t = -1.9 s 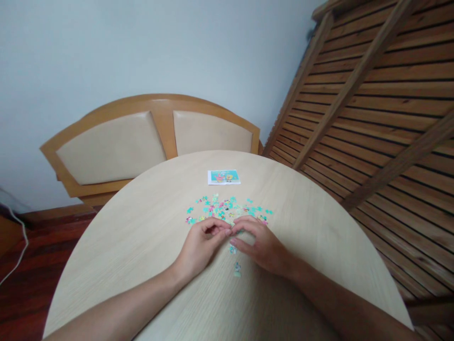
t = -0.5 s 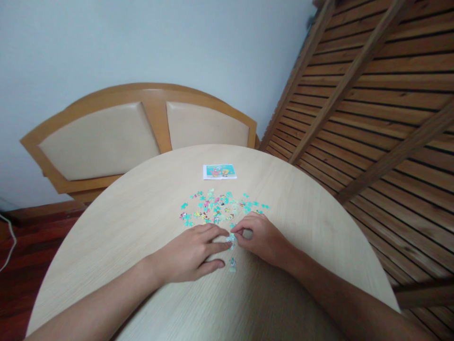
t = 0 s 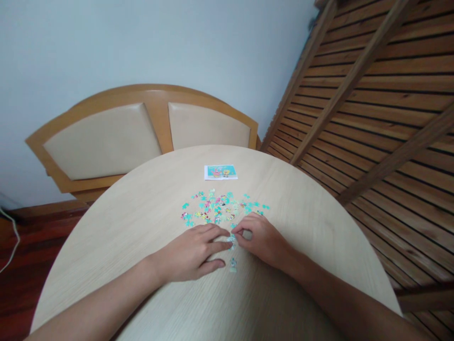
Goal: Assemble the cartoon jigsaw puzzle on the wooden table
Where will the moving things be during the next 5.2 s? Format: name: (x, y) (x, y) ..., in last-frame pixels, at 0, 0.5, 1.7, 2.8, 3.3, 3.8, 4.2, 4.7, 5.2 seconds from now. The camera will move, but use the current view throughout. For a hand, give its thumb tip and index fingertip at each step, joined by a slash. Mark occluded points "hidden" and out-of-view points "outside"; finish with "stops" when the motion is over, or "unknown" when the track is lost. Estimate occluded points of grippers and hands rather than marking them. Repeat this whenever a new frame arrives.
puzzle piece with pale cartoon face: (233, 244) (233, 245) (230, 243) (225, 245) (224, 240) (228, 237) stops
pale turquoise puzzle piece: (233, 236) (231, 238) (232, 234) (228, 236) (226, 231) stops
teal puzzle piece: hidden hidden (235, 226) (235, 226) (233, 227) (240, 241) stops
left hand: (225, 264)/(236, 249) (226, 263)/(237, 249) (224, 259)/(235, 242) (221, 247)/(227, 244) (219, 245)/(224, 243) (219, 250)/(229, 238) stops
right hand: (237, 235)/(232, 237) (233, 241)/(231, 239) (259, 214)/(255, 213) (253, 219)/(248, 208) (238, 231)/(235, 229) (246, 231)/(237, 233) (243, 245)/(231, 243) (238, 248)/(237, 239) (240, 247)/(238, 240)

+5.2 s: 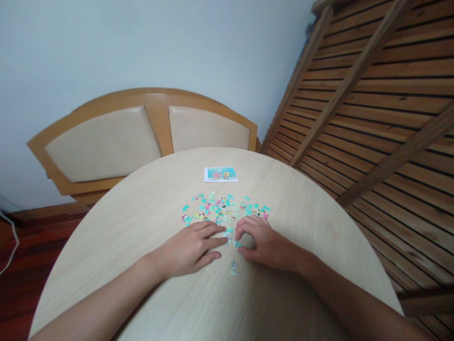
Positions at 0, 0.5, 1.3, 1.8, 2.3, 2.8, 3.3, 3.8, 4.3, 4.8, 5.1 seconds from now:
left hand: (220, 255)/(231, 243) (220, 255)/(231, 243) (220, 254)/(230, 243) (220, 256)/(232, 243) (220, 255)/(231, 242) (220, 255)/(232, 243) (220, 258)/(233, 245) (218, 256)/(232, 242) (215, 247)/(227, 236) (213, 242)/(223, 232) (212, 232)/(217, 226)
right hand: (240, 250)/(238, 243) (236, 249)/(235, 240) (234, 249)/(238, 234) (231, 245)/(236, 236) (228, 242)/(234, 237) (236, 247)/(234, 240) (237, 245)/(235, 243) (234, 293)/(234, 268) (233, 247)/(227, 227) (231, 249)/(223, 220) (234, 244)/(226, 221)

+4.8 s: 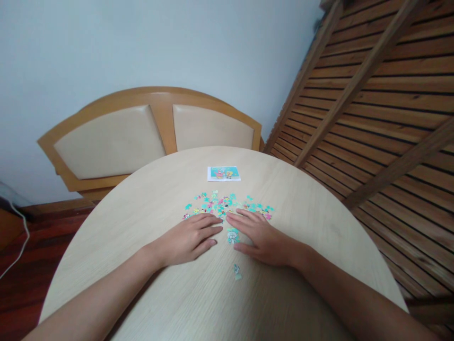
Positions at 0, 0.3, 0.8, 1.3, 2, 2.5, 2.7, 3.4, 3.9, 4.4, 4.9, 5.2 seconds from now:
pink and teal puzzle piece: hidden hidden hidden (226, 246) (229, 247) (232, 255) (232, 254) (235, 253) (235, 252) (234, 253) (234, 255) (235, 257)
left hand: (215, 241)/(226, 231) (214, 231)/(220, 225) (218, 236)/(219, 240) (228, 250)/(229, 245) (224, 240)/(227, 236) (223, 248)/(232, 242) (226, 257)/(228, 252) (231, 290)/(237, 280) (228, 290)/(239, 276) (227, 289)/(237, 276) stops
right hand: (234, 248)/(225, 219) (236, 244)/(229, 221) (233, 245)/(228, 227) (231, 247)/(226, 227) (234, 254)/(234, 239) (236, 260)/(233, 251) (238, 260)/(231, 251) (240, 256)/(236, 247) (241, 257)/(238, 251) (239, 260)/(236, 257) stops

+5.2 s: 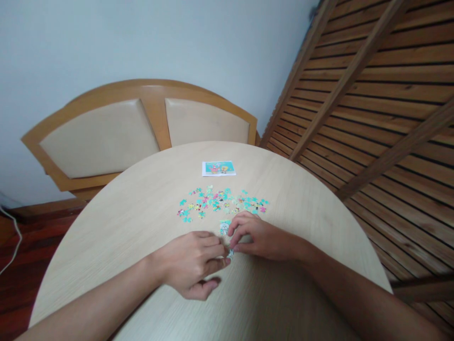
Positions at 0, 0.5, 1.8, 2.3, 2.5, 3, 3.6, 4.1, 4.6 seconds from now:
left hand: (219, 281)/(232, 267) (218, 280)/(230, 264) (218, 282)/(233, 265) (219, 286)/(234, 266) (220, 285)/(233, 266) (222, 288)/(235, 270) (218, 263)/(230, 258) (218, 274)/(227, 264) (218, 270)/(226, 262)
right hand: (231, 251)/(232, 252) (235, 247)/(237, 242) (229, 244)/(231, 244) (228, 243)/(231, 244) (230, 244)/(234, 242) (232, 239)/(226, 229) (234, 238)/(228, 231) (234, 244)/(233, 242) (234, 240)/(230, 239)

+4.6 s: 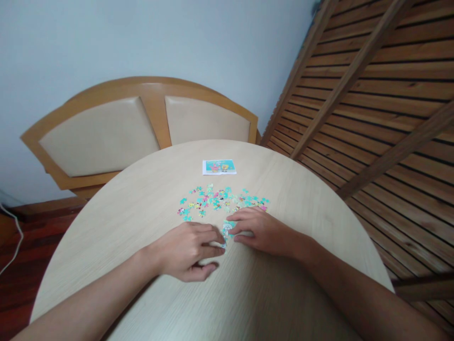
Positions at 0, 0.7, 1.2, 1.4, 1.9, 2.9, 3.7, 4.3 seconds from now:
left hand: (218, 268)/(227, 260) (220, 272)/(234, 261) (217, 269)/(227, 260) (218, 270)/(228, 261) (219, 269)/(230, 264) (204, 218)/(208, 216) (194, 212)/(194, 208) (187, 218)/(187, 213)
right hand: (234, 239)/(231, 238) (233, 236)/(228, 239) (239, 236)/(233, 239) (239, 236)/(233, 238) (237, 234)/(229, 234) (254, 202)/(249, 194) (245, 207)/(237, 201) (248, 205)/(243, 197)

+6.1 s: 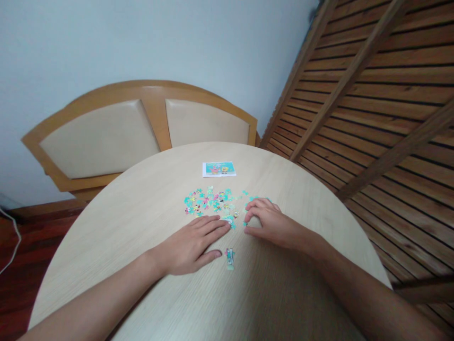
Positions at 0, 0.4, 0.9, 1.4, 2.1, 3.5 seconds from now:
small turquoise puzzle piece: (245, 224) (248, 229) (247, 229) (248, 229) (249, 233) hidden
right hand: (244, 231)/(246, 224) (239, 240)/(243, 232) (245, 237)/(246, 229) (246, 237)/(248, 228) (233, 236)/(231, 236) (231, 254)/(234, 242)

